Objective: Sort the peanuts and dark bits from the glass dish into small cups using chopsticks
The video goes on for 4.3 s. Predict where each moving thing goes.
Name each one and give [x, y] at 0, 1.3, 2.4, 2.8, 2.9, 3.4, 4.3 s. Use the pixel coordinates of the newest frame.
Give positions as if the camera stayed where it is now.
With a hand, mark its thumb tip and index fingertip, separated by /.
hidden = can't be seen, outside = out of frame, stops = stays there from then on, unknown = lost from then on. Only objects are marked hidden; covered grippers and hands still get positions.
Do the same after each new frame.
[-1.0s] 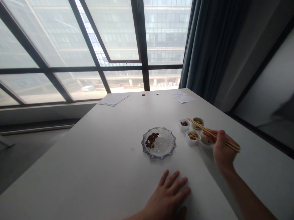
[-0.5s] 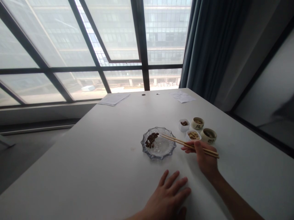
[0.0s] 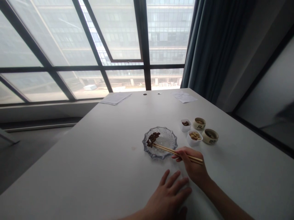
pair of wooden chopsticks: [178, 153] [206, 139] [178, 154] [182, 152] [180, 152] [183, 152] [217, 135]
right hand: [179, 150]/[174, 155] [208, 134]/[202, 136] [181, 150]/[173, 153] [185, 147]/[177, 151] [183, 148]/[176, 152] [187, 146]/[180, 152] [224, 128]/[214, 133]

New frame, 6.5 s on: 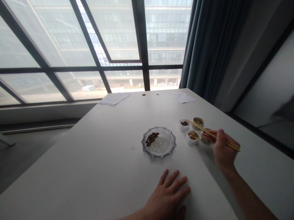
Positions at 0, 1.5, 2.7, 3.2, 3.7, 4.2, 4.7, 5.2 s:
pair of wooden chopsticks: [214, 136] [204, 135] [181, 149] [173, 153] [180, 148] [208, 134] [215, 134] [178, 150]
right hand: [218, 128]/[208, 132] [206, 131]/[200, 132] [183, 146]/[177, 148] [173, 152]/[167, 153] [182, 145]/[176, 146] [213, 129]/[205, 131] [221, 128]/[211, 131] [179, 147]/[175, 150]

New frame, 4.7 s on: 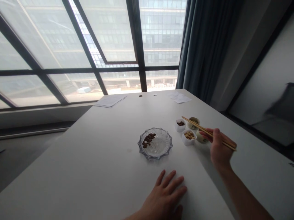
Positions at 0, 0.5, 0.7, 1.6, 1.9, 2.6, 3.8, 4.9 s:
pair of wooden chopsticks: [209, 133] [174, 151] [172, 152] [210, 132] [211, 133] [176, 150] [193, 139] [170, 154]
right hand: [214, 127]/[206, 130] [175, 148]/[170, 150] [171, 149]/[168, 153] [214, 127]/[207, 130] [215, 127]/[208, 130] [177, 147]/[173, 151] [196, 134]/[190, 136] [172, 151]/[168, 157]

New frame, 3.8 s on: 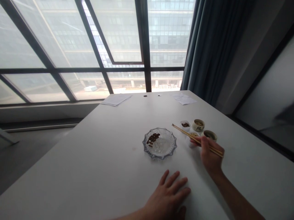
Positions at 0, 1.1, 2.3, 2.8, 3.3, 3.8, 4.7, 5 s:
pair of wooden chopsticks: [198, 141] [175, 154] [176, 153] [176, 153] [197, 142] [210, 136] [172, 151] [175, 151]
right hand: [202, 136]/[195, 137] [177, 151]/[173, 156] [179, 147]/[174, 154] [179, 147]/[176, 155] [204, 135]/[195, 141] [216, 130]/[208, 134] [174, 149]/[171, 152] [177, 148]/[172, 151]

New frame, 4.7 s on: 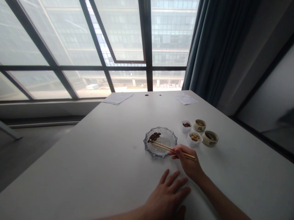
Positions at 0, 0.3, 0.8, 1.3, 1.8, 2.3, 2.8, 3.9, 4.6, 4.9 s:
pair of wooden chopsticks: [173, 150] [176, 151] [178, 150] [213, 136] [204, 139] [174, 151] [176, 154] [208, 136] [171, 152] [179, 149]
right hand: [176, 149]/[172, 152] [178, 147]/[173, 150] [181, 146]/[176, 148] [221, 130]/[211, 134] [209, 134]/[202, 136] [176, 149]/[170, 151] [176, 150]/[171, 155] [209, 131]/[204, 133] [171, 152]/[167, 154] [178, 146]/[174, 150]

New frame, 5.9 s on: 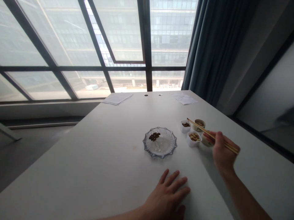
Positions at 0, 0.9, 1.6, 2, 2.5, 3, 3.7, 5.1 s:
pair of wooden chopsticks: [213, 136] [182, 147] [175, 150] [187, 143] [207, 135] [204, 136] [179, 147] [210, 135]
right hand: [216, 130]/[208, 132] [184, 144]/[179, 145] [177, 146]/[171, 151] [190, 140]/[184, 140] [210, 131]/[205, 132] [208, 133]/[201, 133] [179, 145]/[175, 147] [214, 130]/[207, 133]

